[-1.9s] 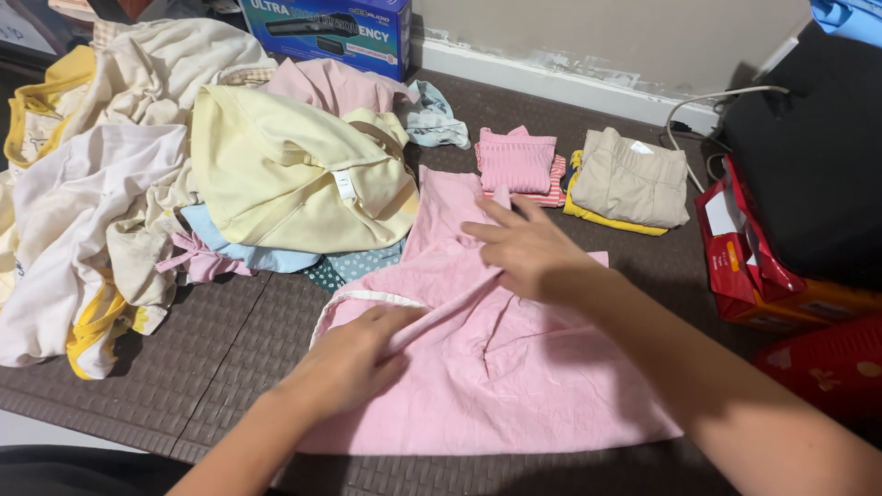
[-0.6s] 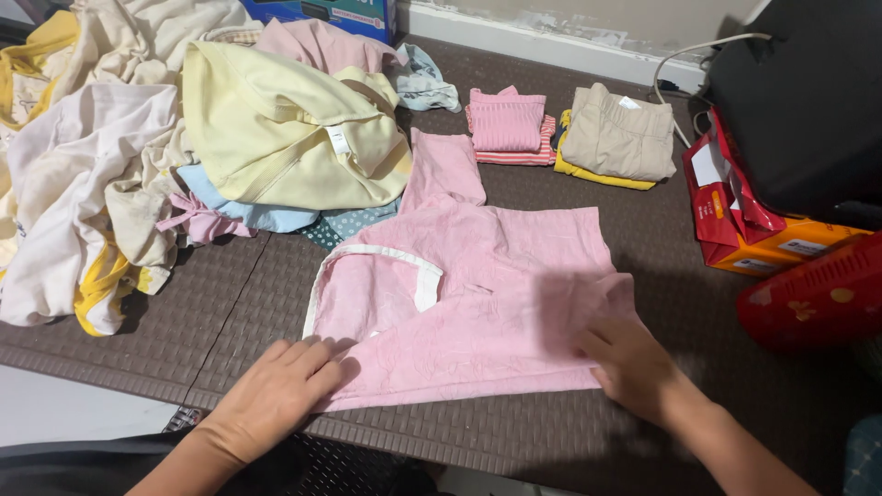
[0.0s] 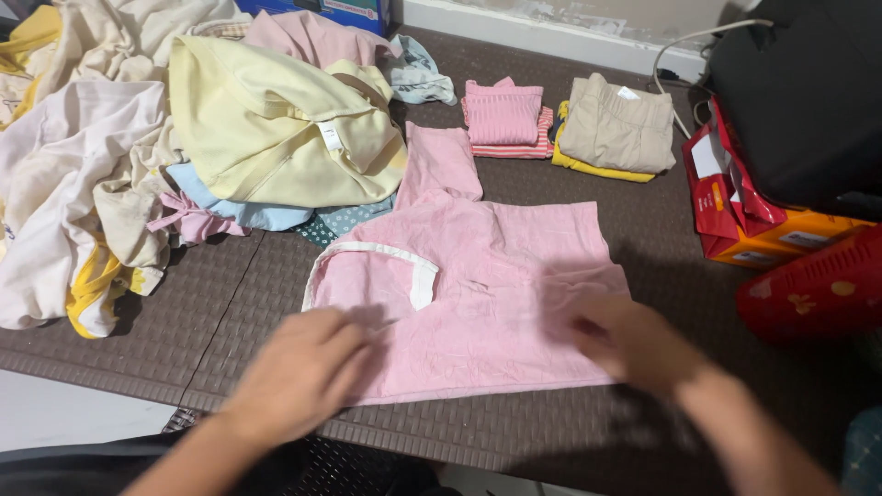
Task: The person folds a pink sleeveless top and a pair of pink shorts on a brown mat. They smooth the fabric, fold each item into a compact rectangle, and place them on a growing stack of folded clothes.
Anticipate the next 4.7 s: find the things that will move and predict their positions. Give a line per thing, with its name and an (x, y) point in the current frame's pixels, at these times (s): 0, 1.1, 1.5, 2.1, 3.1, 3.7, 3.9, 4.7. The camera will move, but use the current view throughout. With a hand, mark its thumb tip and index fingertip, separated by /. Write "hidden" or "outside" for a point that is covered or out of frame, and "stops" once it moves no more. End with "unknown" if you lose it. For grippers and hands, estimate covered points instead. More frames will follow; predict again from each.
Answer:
pink top with white neckline trim: (462, 296) (474, 300) (480, 297) (475, 288) (460, 291) stops
left hand: (366, 356)/(364, 338) (430, 356)/(429, 295) (423, 272)/(437, 242) (373, 228)/(367, 222) (383, 304)/(397, 284) (366, 298)/(345, 304) (401, 270)/(388, 257) (399, 361)/(407, 305)
right hand: (575, 344)/(564, 331) (577, 316)/(603, 281) (525, 314)/(531, 273) (519, 318)/(538, 273) (478, 326)/(478, 277) (549, 290)/(561, 251) (446, 326)/(445, 275) (548, 319)/(566, 277)

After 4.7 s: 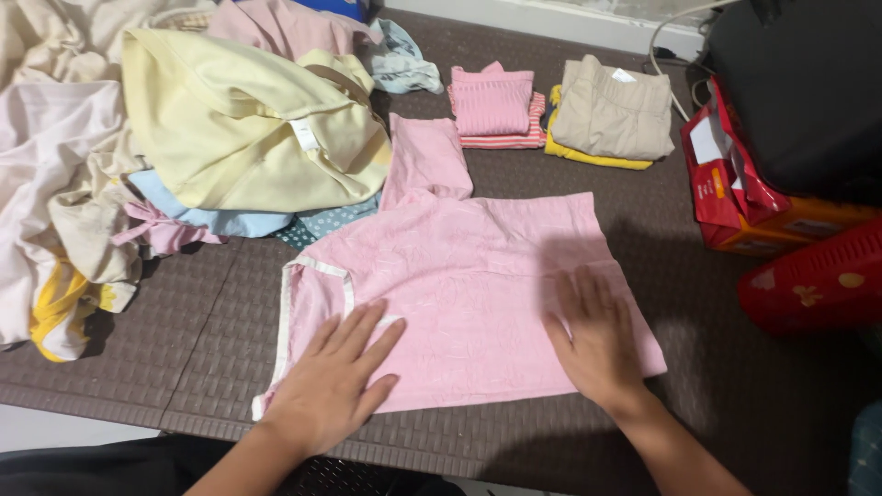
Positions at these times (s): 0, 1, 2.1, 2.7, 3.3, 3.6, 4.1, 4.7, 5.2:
pink top with white neckline trim: (462, 296) (458, 284) (467, 281) (455, 282) (455, 275) (448, 273) (445, 308) (450, 325) (451, 325)
left hand: (393, 379)/(398, 318) (395, 190)/(401, 198) (345, 201)/(318, 199) (293, 199)/(302, 208) (346, 195)/(337, 186) (331, 193)/(325, 184) (312, 376)/(318, 339) (294, 402)/(302, 375) (359, 287)/(352, 303)
right hand: (548, 319)/(564, 274) (548, 191)/(536, 171) (601, 190)/(604, 209) (607, 189)/(610, 196) (571, 202)/(553, 167) (600, 210)/(602, 195) (615, 328)/(609, 307) (619, 381)/(606, 357) (524, 305)/(518, 283)

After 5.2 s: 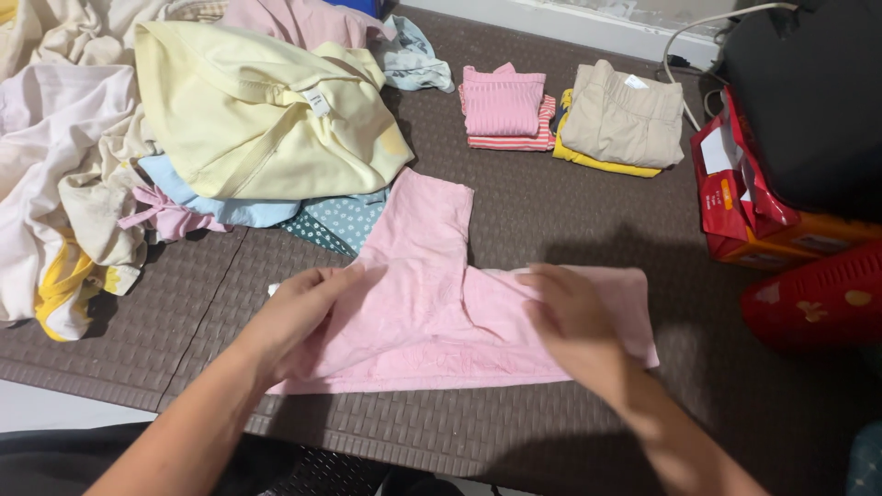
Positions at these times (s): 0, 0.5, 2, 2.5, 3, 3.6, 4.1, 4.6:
pink top with white neckline trim: (455, 320) (450, 329) (458, 262) (447, 255) (459, 265) (464, 256) stops
left hand: (367, 277)/(358, 293) (405, 389)/(448, 340) (394, 214)/(386, 211) (448, 338)/(459, 309) (386, 350)/(411, 309) (388, 265)/(389, 243) (378, 217)/(371, 223) (391, 226)/(383, 219)
right hand: (528, 304)/(523, 282) (511, 251)/(501, 224) (564, 238)/(551, 198) (512, 299)/(476, 284) (525, 456)/(505, 444) (590, 215)/(584, 212) (589, 210)/(584, 211) (592, 239)/(601, 230)

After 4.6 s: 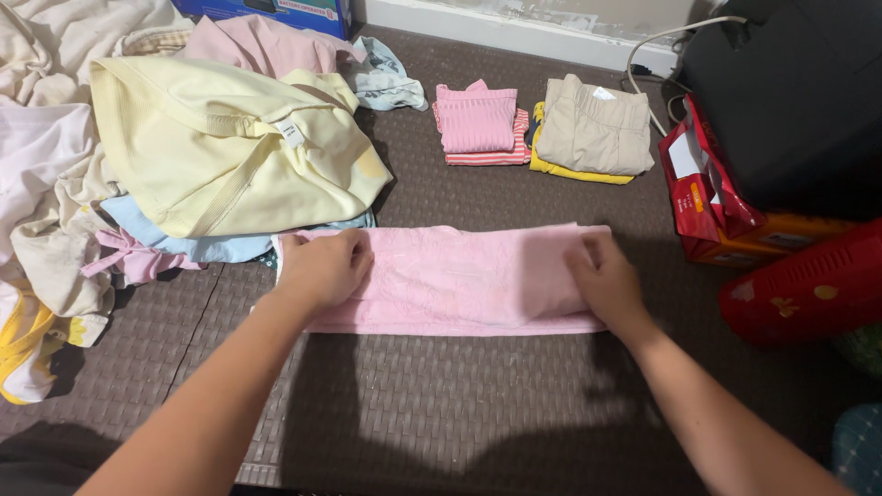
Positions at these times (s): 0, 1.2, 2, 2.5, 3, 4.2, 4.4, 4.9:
left hand: (370, 256)/(362, 248) (462, 184)/(483, 227) (551, 333)/(542, 268) (487, 285)/(483, 244) (374, 224)/(356, 219) (283, 237)/(265, 255) (326, 242)/(297, 254) (291, 250)/(272, 261)
right hand: (571, 255)/(579, 244) (554, 289)/(554, 273) (595, 282)/(594, 277) (499, 283)/(496, 244) (490, 281)/(520, 228) (515, 257)/(536, 220) (515, 265)/(533, 225) (512, 269)/(530, 227)

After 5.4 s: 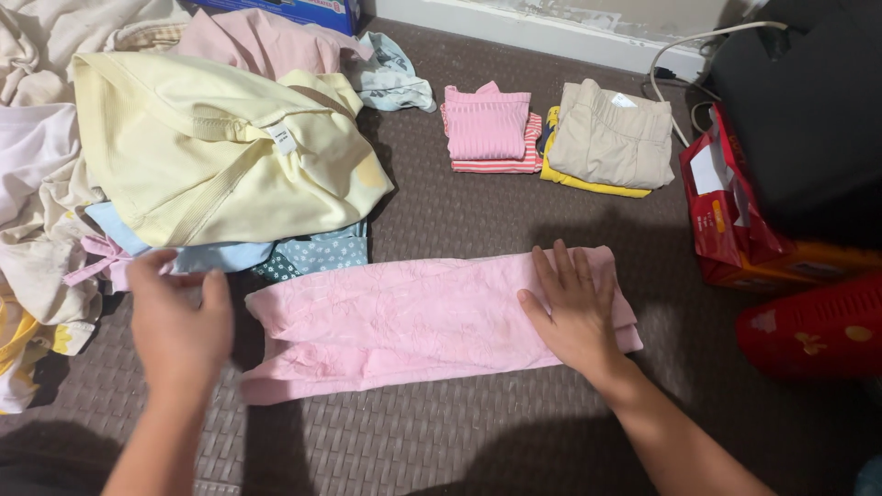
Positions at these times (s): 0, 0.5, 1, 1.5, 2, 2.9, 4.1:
pink top with white neckline trim: (438, 321) (442, 327) (445, 330) (444, 327) (434, 331) (398, 340) (383, 332)
left hand: (218, 275)/(173, 258) (482, 328)/(474, 279) (387, 329)/(379, 280) (348, 321)/(333, 273) (532, 334)/(523, 286) (521, 324)/(516, 295) (439, 374)/(438, 364)
right hand: (525, 297)/(540, 250) (454, 335)/(448, 281) (536, 307)/(557, 265) (579, 284)/(605, 253) (586, 298)/(602, 288) (473, 353)/(470, 316) (448, 325)/(454, 272)

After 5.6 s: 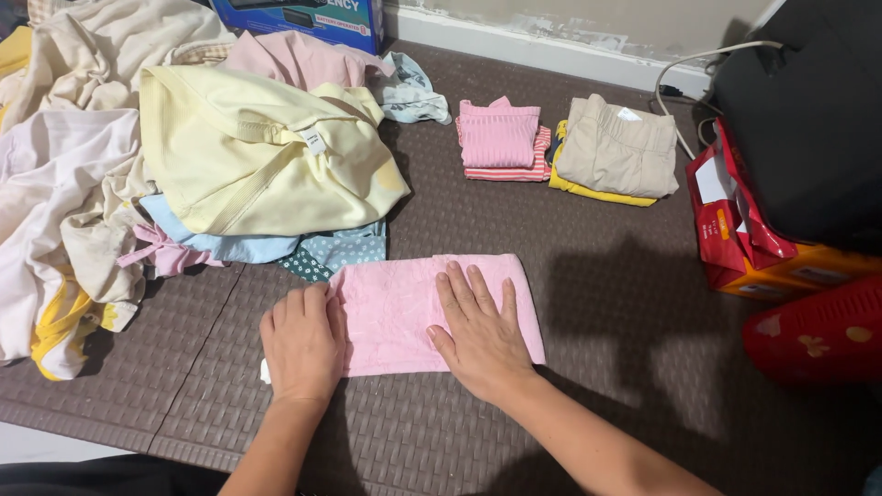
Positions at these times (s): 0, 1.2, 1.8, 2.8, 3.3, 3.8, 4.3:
pink top with white neckline trim: (402, 316) (485, 295) (477, 299) (493, 351) (488, 350) (487, 352) (495, 350)
left hand: (338, 303)/(326, 286) (450, 252)/(458, 227) (467, 318)/(462, 262) (448, 308)/(442, 300) (456, 289)/(464, 275) (434, 286)/(420, 280) (447, 342)/(445, 295)
right hand: (433, 332)/(445, 277) (445, 335)/(448, 305) (456, 350)/(459, 299) (542, 306)/(538, 301) (538, 299)/(526, 308) (541, 304)/(526, 319) (543, 291)/(530, 298)

